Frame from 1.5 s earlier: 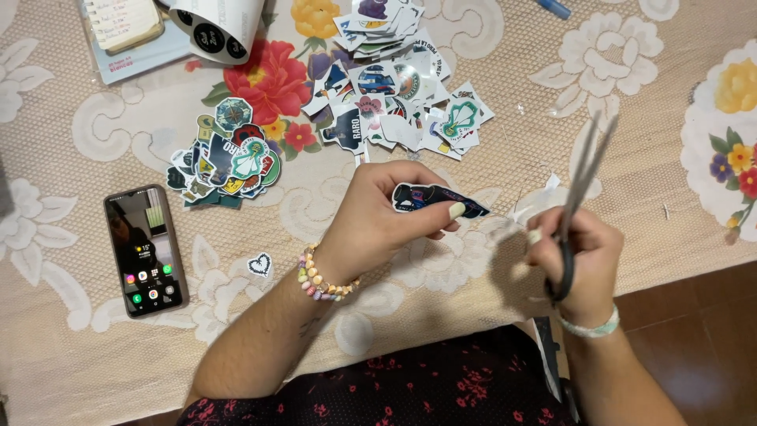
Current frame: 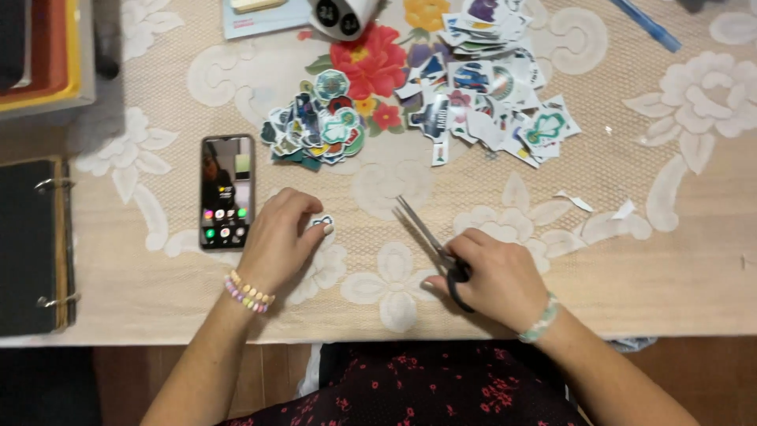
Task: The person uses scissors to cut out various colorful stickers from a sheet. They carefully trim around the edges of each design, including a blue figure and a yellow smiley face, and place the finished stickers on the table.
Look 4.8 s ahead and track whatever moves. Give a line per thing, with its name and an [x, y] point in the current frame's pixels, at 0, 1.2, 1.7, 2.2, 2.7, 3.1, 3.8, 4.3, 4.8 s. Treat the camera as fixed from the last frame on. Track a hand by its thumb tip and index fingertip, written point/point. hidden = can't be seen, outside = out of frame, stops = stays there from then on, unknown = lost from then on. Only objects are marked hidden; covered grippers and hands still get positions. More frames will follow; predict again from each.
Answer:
black-handled scissors: [440, 256] [393, 222] [392, 219] [393, 214] [383, 195] [449, 157] [512, 134] [519, 144] [532, 140]
blue figure RARO sticker: [432, 118] [432, 118] [432, 118] [432, 118] [432, 118] [425, 112] [414, 103] [446, 150] [462, 159]
white paper scraps: [580, 204] [564, 205] hidden hidden hidden hidden hidden hidden hidden
left hand: [325, 230]/[320, 211] [385, 179]/[393, 200] [385, 177]/[395, 198] [384, 173]/[393, 195] [369, 136]/[386, 159] [425, 108]/[438, 114] [412, 121]/[408, 98] [451, 159]/[450, 149] [456, 167]/[456, 172]
right hand: [427, 283]/[449, 259] [550, 212]/[554, 197] unknown

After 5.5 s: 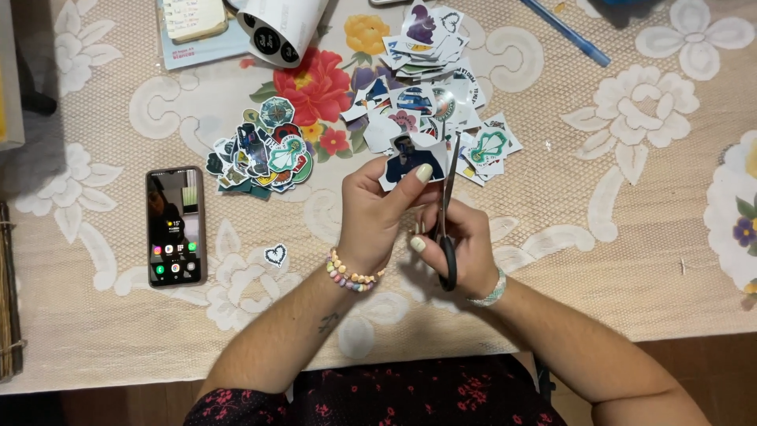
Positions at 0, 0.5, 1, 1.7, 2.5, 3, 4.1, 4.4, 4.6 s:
blue figure RARO sticker: [414, 163] [419, 170] [419, 168] [415, 161] [413, 162] [417, 169] [422, 174] stops
right hand: [413, 242]/[426, 234] [421, 235]/[433, 234] [420, 233]/[433, 232] [420, 228]/[431, 232] [418, 232]/[428, 234] [418, 229]/[428, 229] [423, 228]/[432, 230] stops

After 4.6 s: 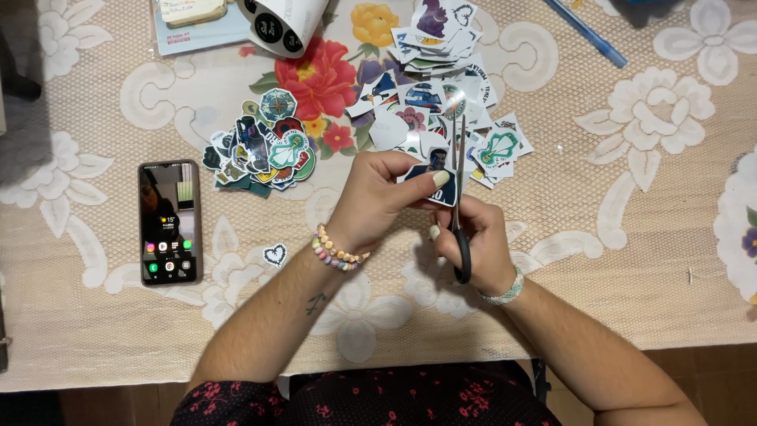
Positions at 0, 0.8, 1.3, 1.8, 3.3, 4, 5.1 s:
blue figure RARO sticker: [432, 178] [429, 176] [425, 171] [422, 168] [428, 181] [431, 188] [447, 188]
left hand: [440, 180]/[436, 181] [438, 177]/[433, 175] [432, 168]/[429, 167] [425, 167]/[418, 167] [438, 181]/[432, 178] [436, 166]/[436, 161] [443, 178]/[443, 173]

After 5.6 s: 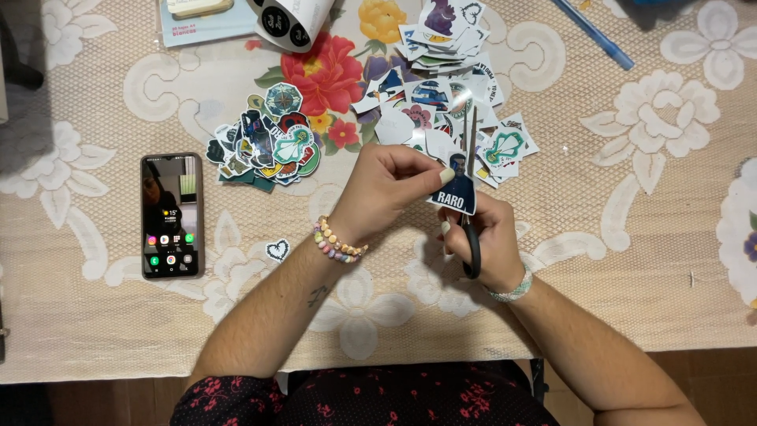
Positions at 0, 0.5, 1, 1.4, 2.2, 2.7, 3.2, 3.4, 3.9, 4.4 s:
blue figure RARO sticker: [453, 186] [454, 187] [436, 193] [442, 201] [447, 204] [440, 199] [431, 186] [427, 181] [424, 173] [438, 161]
left hand: [450, 174]/[451, 171] [452, 176]/[453, 172] [449, 178]/[447, 160] [455, 183]/[452, 180] [457, 187]/[454, 184] [453, 181]/[450, 177] [449, 171]/[444, 169] [446, 170]/[440, 170] [445, 162]/[437, 166] [448, 179]/[439, 186]

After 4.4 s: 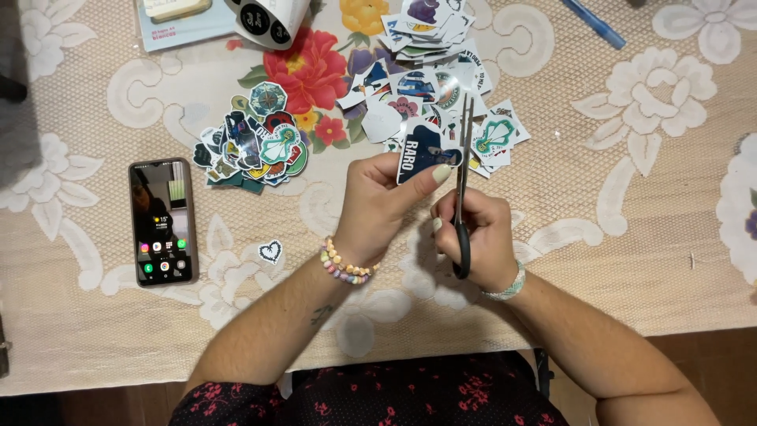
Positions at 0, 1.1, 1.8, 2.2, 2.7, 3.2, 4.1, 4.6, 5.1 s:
black-handled scissors: [461, 189] [462, 191] [456, 192] [456, 197] [462, 201] [460, 200] [452, 202] stops
blue figure RARO sticker: [426, 154] [426, 152] [427, 141] [420, 138] [435, 153] [437, 153] [438, 150] [439, 162] [437, 162]
left hand: [437, 172]/[429, 179] [441, 169]/[436, 170] [428, 160]/[425, 161] [417, 151]/[416, 159] [437, 166]/[434, 168] [437, 167]/[434, 166] [432, 161]/[428, 165] [435, 171]/[432, 169] [430, 174]/[428, 170]
right hand: [433, 221]/[442, 225] [433, 223]/[444, 223] [430, 225]/[441, 228] [426, 230]/[438, 232] [430, 230]/[442, 228] [429, 229]/[442, 227] [423, 234]/[435, 235] [423, 238]/[434, 236] [423, 241]/[433, 239]

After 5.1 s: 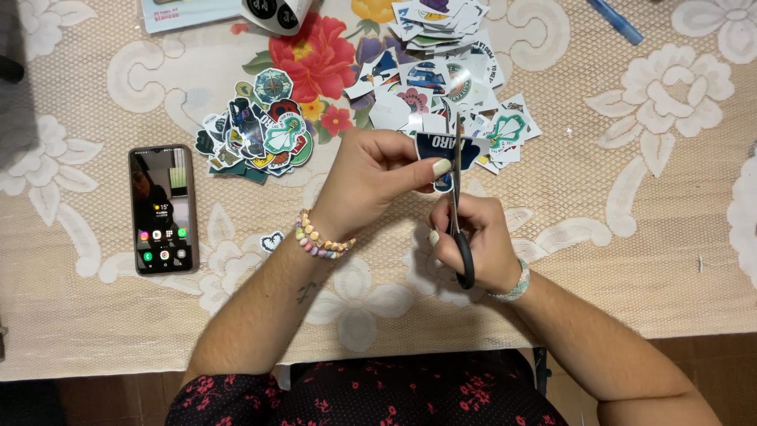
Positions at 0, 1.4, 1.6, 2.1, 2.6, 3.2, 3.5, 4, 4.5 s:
black-handled scissors: [457, 201] [466, 196] [467, 196] [467, 194] [467, 192] [466, 191] [472, 187] [475, 192] [464, 201]
left hand: [440, 167]/[437, 163] [454, 178]/[452, 167] [462, 184]/[463, 176] [466, 190]/[461, 192] [459, 175]/[456, 172] [449, 157]/[452, 162] [447, 158]/[452, 156] [443, 162]/[438, 136] [446, 167]/[443, 163]
right hand: [429, 236]/[439, 234] [437, 228]/[448, 228] [437, 226]/[447, 228] [436, 228]/[447, 231] [435, 224]/[446, 228] [435, 223]/[443, 224] [440, 219]/[450, 223] [441, 224]/[452, 225] [433, 230]/[445, 228]

